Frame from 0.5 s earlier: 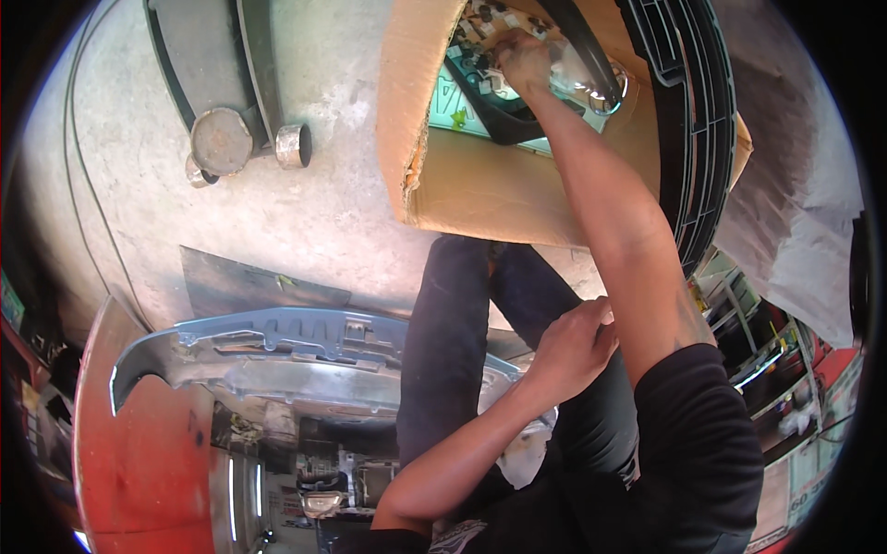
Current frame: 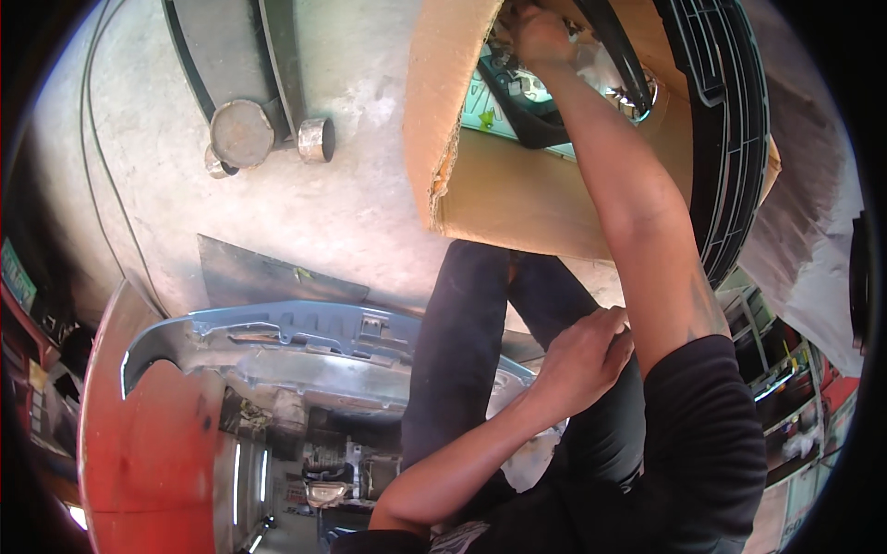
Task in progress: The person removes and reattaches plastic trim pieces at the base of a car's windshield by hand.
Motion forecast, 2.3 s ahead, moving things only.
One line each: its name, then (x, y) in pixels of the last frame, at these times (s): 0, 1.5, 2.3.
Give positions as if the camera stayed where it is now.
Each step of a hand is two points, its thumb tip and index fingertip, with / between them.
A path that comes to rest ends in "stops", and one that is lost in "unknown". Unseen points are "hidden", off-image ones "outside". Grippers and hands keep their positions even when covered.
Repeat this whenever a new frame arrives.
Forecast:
left hand: (629, 343)/(633, 319) (620, 329)/(622, 307) (599, 538)/(609, 518)
right hand: (507, 20)/(526, 6) (520, 30)/(523, 18) outside/(614, 550)

